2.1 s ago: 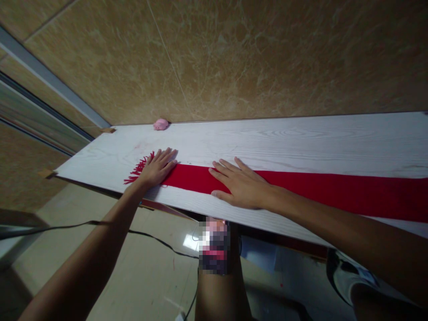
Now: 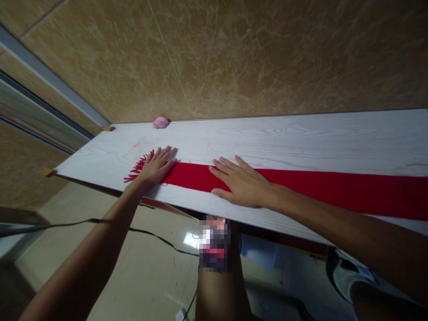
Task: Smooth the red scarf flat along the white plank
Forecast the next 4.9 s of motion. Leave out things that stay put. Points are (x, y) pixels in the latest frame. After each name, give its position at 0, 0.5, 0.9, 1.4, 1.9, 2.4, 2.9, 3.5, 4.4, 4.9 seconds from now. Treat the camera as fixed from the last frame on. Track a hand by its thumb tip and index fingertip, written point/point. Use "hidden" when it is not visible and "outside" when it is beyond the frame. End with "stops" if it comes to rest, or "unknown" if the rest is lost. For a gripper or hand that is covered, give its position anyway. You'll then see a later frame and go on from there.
left hand: (174, 159)/(176, 149) (173, 159)/(175, 149) (174, 160)/(175, 149) (174, 160)/(175, 149) (174, 159)/(175, 149) (174, 157)/(174, 147) (193, 170)/(196, 156) (199, 170)/(201, 155) (209, 176)/(212, 159) (209, 175)/(211, 159)

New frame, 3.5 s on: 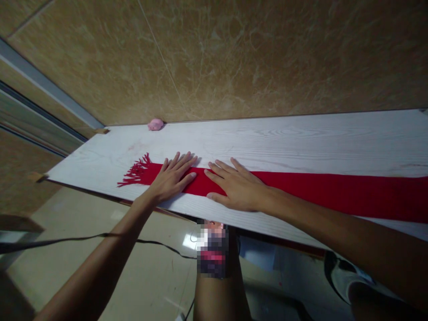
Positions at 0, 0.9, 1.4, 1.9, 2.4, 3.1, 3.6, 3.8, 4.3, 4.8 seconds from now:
left hand: (194, 174)/(196, 157) (205, 179)/(208, 161) (205, 178)/(207, 162) (203, 178)/(206, 161) (235, 187)/(236, 165) stops
right hand: (205, 197)/(203, 172) (207, 198)/(205, 173) (219, 200)/(214, 176) (251, 201)/(238, 178) (249, 202)/(236, 178) (256, 204)/(242, 178) (284, 212)/(265, 180) (286, 213)/(267, 181) (288, 205)/(270, 177) (280, 201)/(268, 172)

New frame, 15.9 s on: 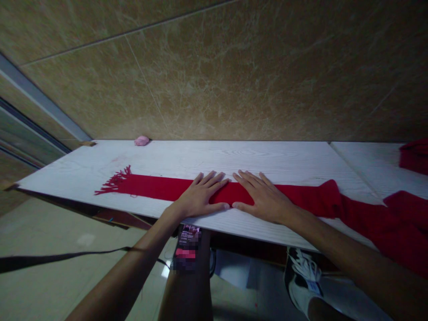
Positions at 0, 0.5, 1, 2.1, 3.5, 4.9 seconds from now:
red fringed scarf: (255, 196) (255, 196) (253, 197) (228, 193) (220, 201) (212, 194)
right hand: (231, 206)/(230, 177) (231, 207)/(231, 181) (236, 200)/(236, 178) (240, 202)/(239, 180) (233, 201)/(232, 182) unknown

